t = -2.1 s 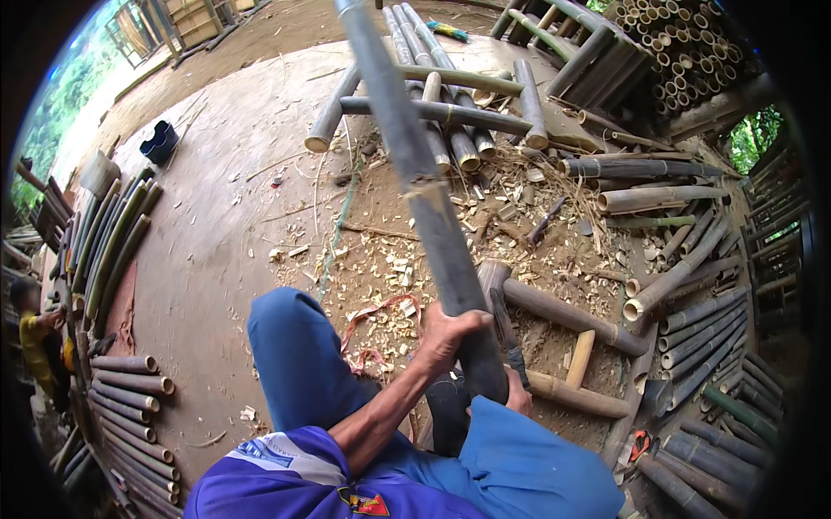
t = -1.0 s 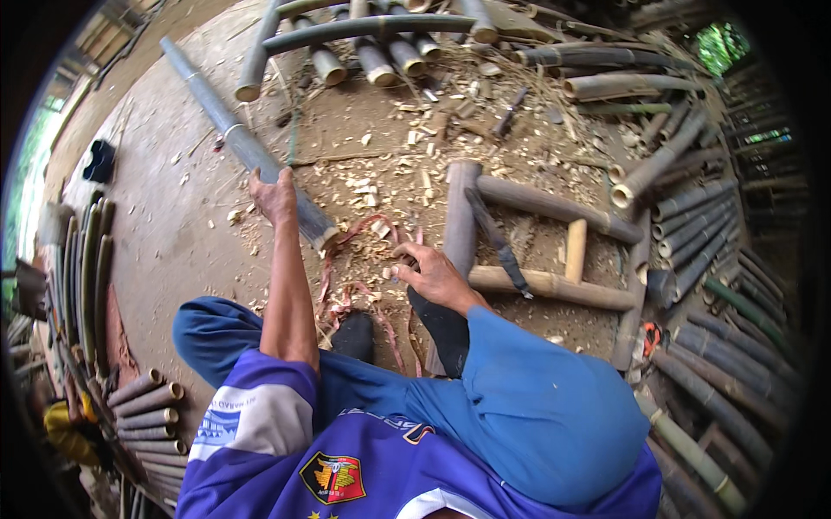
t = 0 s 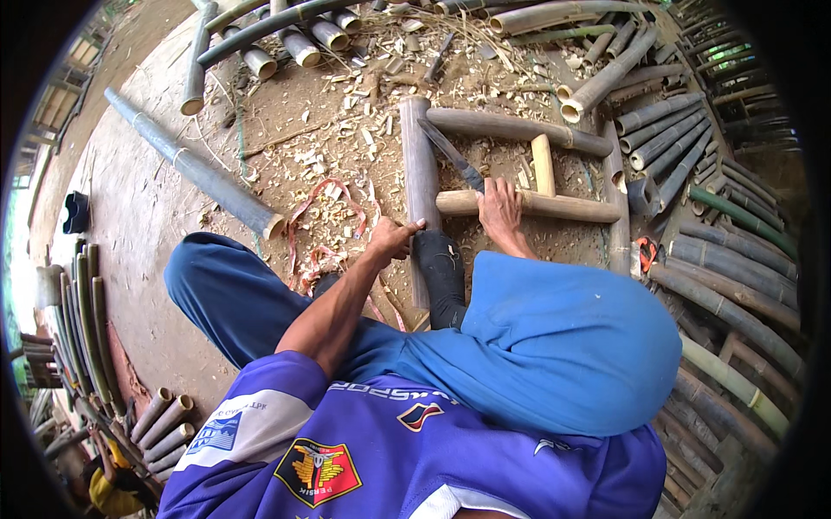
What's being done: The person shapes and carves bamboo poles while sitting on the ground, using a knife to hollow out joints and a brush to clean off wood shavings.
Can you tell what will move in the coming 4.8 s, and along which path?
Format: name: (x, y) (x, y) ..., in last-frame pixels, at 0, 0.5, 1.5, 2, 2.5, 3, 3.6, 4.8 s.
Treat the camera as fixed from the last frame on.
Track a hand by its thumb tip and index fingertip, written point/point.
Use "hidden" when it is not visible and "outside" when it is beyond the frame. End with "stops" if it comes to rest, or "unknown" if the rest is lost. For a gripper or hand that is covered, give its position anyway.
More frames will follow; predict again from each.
dark-handled carving knife: (456, 157) (686, 235) (538, 167) (386, 121) (395, 155) (398, 153) (382, 161) (389, 162)
frayed wooden club mallet: hidden (540, 292) (540, 292) (540, 292) (574, 219) (526, 127) (516, 44) (423, 131)
left hand: (422, 222)/(406, 244) (399, 225)/(393, 232) (557, 183)/(554, 187) (372, 138)/(368, 134) (377, 154)/(357, 161) (379, 154)/(359, 160) (373, 164)/(349, 168) (375, 171)/(357, 176)
right hand: (477, 199)/(490, 187) (687, 238)/(696, 240) (557, 220)/(579, 207) (547, 332)/(568, 313) (564, 271)/(580, 255) (537, 176)/(535, 159) (495, 58)/(504, 28) (450, 154)/(459, 128)

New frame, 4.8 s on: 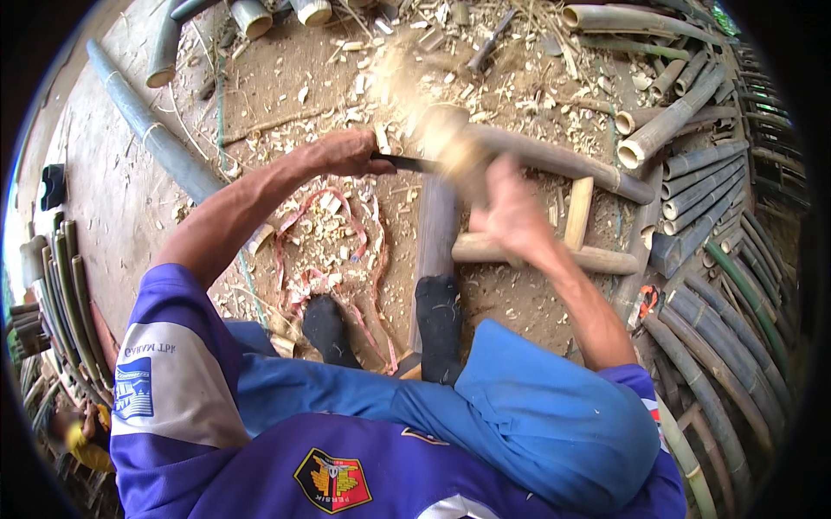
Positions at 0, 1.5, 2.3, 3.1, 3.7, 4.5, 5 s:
dark-handled carving knife: (403, 162) (395, 222) (395, 220) (389, 213) (390, 210) (403, 185) (411, 157)
frayed wooden club mallet: (457, 153) (473, 308) (449, 319) (458, 246) (447, 259) (612, 151) (581, 159)
left hand: (385, 175)/(361, 174) (354, 218)/(348, 218) (353, 214)/(344, 215) (355, 206)/(344, 210) (352, 205)/(344, 210) (387, 204)/(369, 198) (392, 164)/(363, 167)
right hand: (487, 206)/(504, 163) (517, 236)/(514, 219) (508, 258)/(496, 250) (516, 242)/(503, 226) (509, 243)/(497, 231) (597, 211)/(596, 163) (572, 211)/(580, 167)

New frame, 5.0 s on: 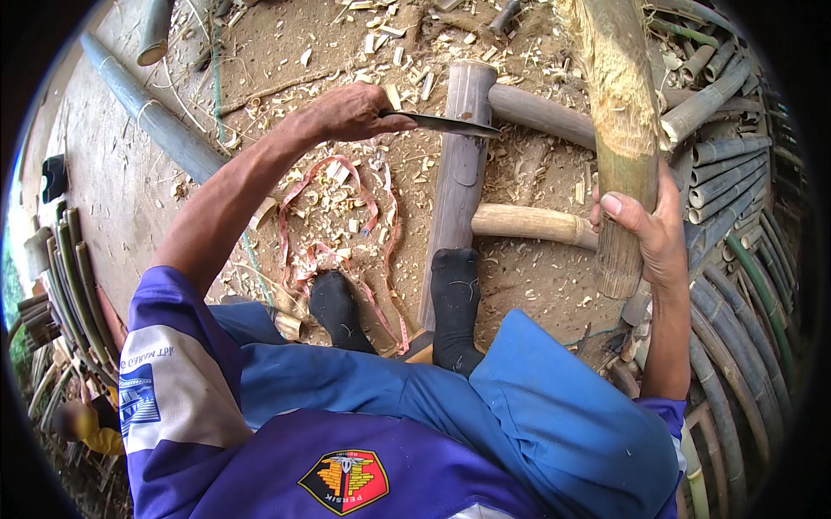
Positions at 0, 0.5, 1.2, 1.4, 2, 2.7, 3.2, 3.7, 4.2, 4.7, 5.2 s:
dark-handled carving knife: (428, 122) (425, 126) (428, 127) (421, 129) (467, 33) (412, 188) (408, 180) (407, 177) (407, 171) (409, 166) (437, 116)
frayed wooden club mallet: (623, 136) (618, 104) (506, 113) (520, 107) (612, 183) (517, 159) (500, 202) (481, 283) (487, 208) (472, 254) (628, 146)
left hand: (408, 129)/(376, 133) (403, 129)/(373, 127) (413, 136)/(389, 130) (403, 137)/(378, 135) (415, 67)/(395, 72) (376, 184)/(368, 181) (372, 171)/(361, 176) (372, 169)/(361, 172) (376, 158)/(366, 157) (388, 178)/(385, 164) (419, 122)/(377, 126)
right hand: (614, 195)/(620, 145) (606, 123)/(608, 78) (535, 166)/(556, 129) (539, 161)/(558, 108) (608, 215)/(594, 195) (537, 237)/(553, 169) (537, 199)/(529, 181) (523, 217)/(515, 206) (534, 208)/(522, 183) (520, 303)/(525, 258) (606, 218)/(611, 164)

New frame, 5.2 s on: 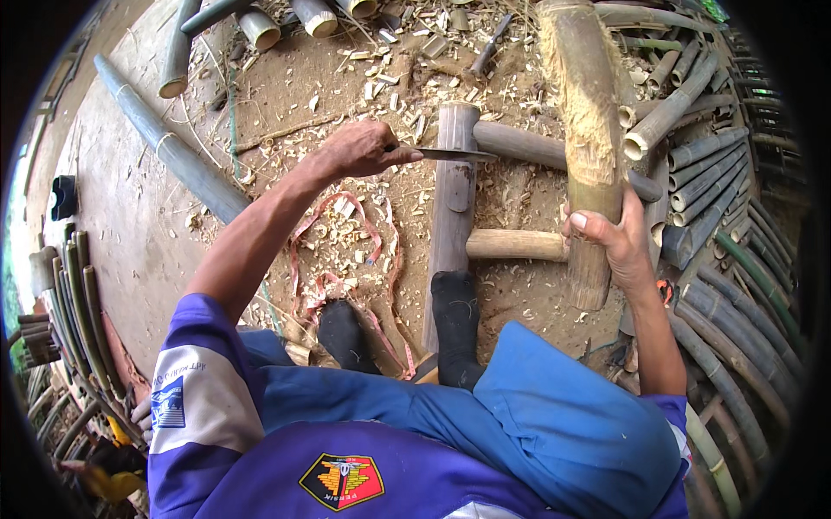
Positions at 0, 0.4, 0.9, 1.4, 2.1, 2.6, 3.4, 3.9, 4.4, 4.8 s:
dark-handled carving knife: (432, 153) (429, 163) (426, 163) (422, 165) (414, 205) (349, 139) (398, 212) (395, 208) (395, 198) (371, 165)
frayed wooden club mallet: (593, 156) (564, 175) (514, 186) (509, 139) (564, 135) (539, 166) (474, 253) (458, 256) (475, 213) (450, 310)
left hand: (417, 159)/(380, 165) (415, 166)/(380, 171) (414, 171)/(381, 168) (409, 170)/(378, 167) (404, 206)/(380, 198) (371, 147)/(359, 158) (363, 204)/(353, 208) (359, 203)/(351, 206) (363, 193)/(354, 192) (377, 173)/(366, 179)
right hand: (581, 218)/(583, 175) (560, 229)/(568, 175) (525, 221)/(528, 186) (523, 181)/(524, 128) (556, 181)/(556, 142) (538, 210)/(539, 168) (514, 219)/(501, 197) (501, 236)/(487, 219) (506, 204)/(493, 193) (495, 308)/(472, 274)

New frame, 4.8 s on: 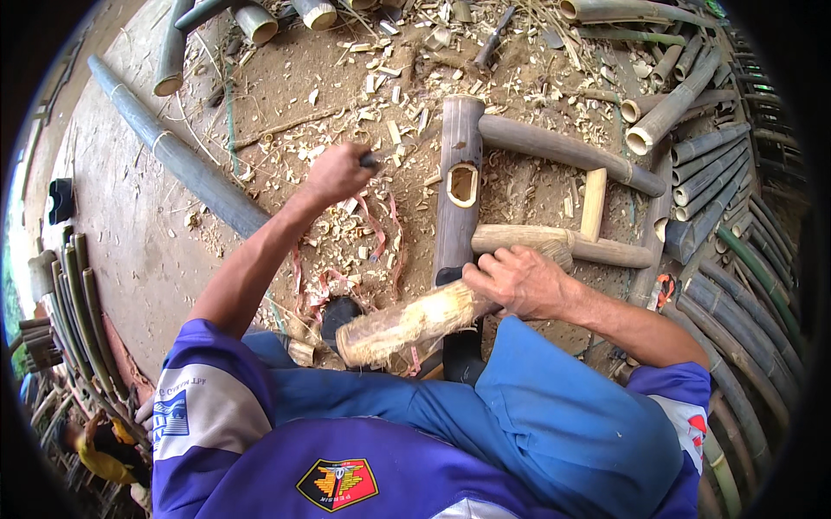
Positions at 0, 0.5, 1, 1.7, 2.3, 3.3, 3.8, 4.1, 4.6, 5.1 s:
dark-handled carving knife: (371, 160) (416, 204) (412, 192) (411, 161) (401, 165) (400, 196) (394, 161) (416, 163) (410, 164) (409, 165)
frayed wooden club mallet: (454, 306) (502, 213) (486, 231) (522, 152) (481, 175) (480, 205) (488, 142) (544, 124) (495, 169) (488, 122)
left hand: (377, 168)/(367, 174) (385, 195)/(374, 203) (391, 197)/(383, 197) (393, 169)/(358, 169) (389, 176)/(354, 174) (366, 192)/(357, 195) (384, 177)/(379, 178) (397, 168)/(369, 169) (393, 170)/(362, 171) (393, 171)/(361, 171)
right hand: (499, 304)/(476, 270) (537, 222)/(521, 197) (535, 232)/(526, 191) (514, 211)/(536, 155) (493, 212)/(498, 164) (495, 204)/(490, 191) (513, 181)/(516, 149) (524, 156)/(554, 111) (496, 208)/(507, 145) (466, 181)/(482, 128)

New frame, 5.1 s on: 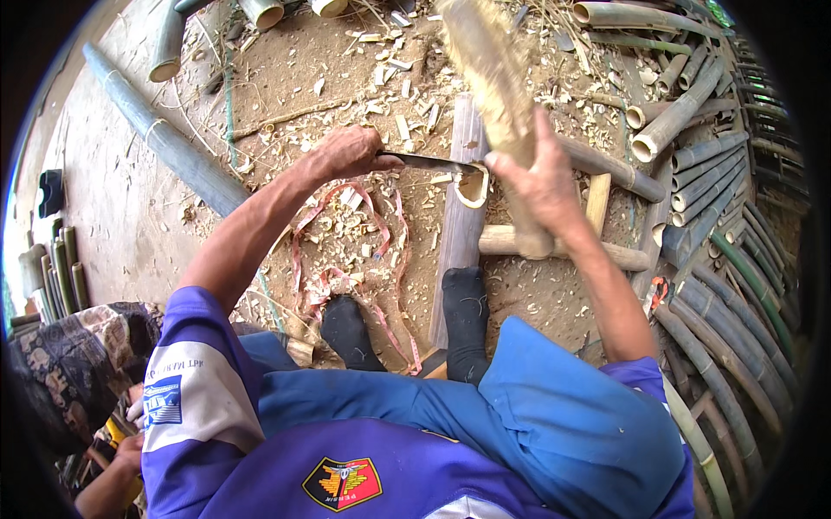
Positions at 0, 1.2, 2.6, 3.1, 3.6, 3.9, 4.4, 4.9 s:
dark-handled carving knife: (418, 161) (442, 154) (446, 162) (440, 202) (430, 198) (429, 196) (408, 190) (455, 161)
frayed wooden club mallet: (506, 123) (573, 156) (578, 218) (574, 190) (501, 242) (498, 253) (528, 182) (601, 194)
left hand: (401, 167)/(367, 165) (420, 166)/(391, 170) (432, 170)/(400, 174) (414, 198)/(400, 188) (400, 188)/(385, 194) (396, 186)/(383, 192) (406, 189)/(397, 176) (437, 170)/(398, 173)
right hand: (483, 183)/(498, 129) (551, 193)/(576, 145) (555, 257)/(587, 220) (563, 245)/(585, 190) (530, 232)/(523, 214) (528, 226)/(522, 214) (557, 192)/(550, 174) (589, 223)/(616, 179)

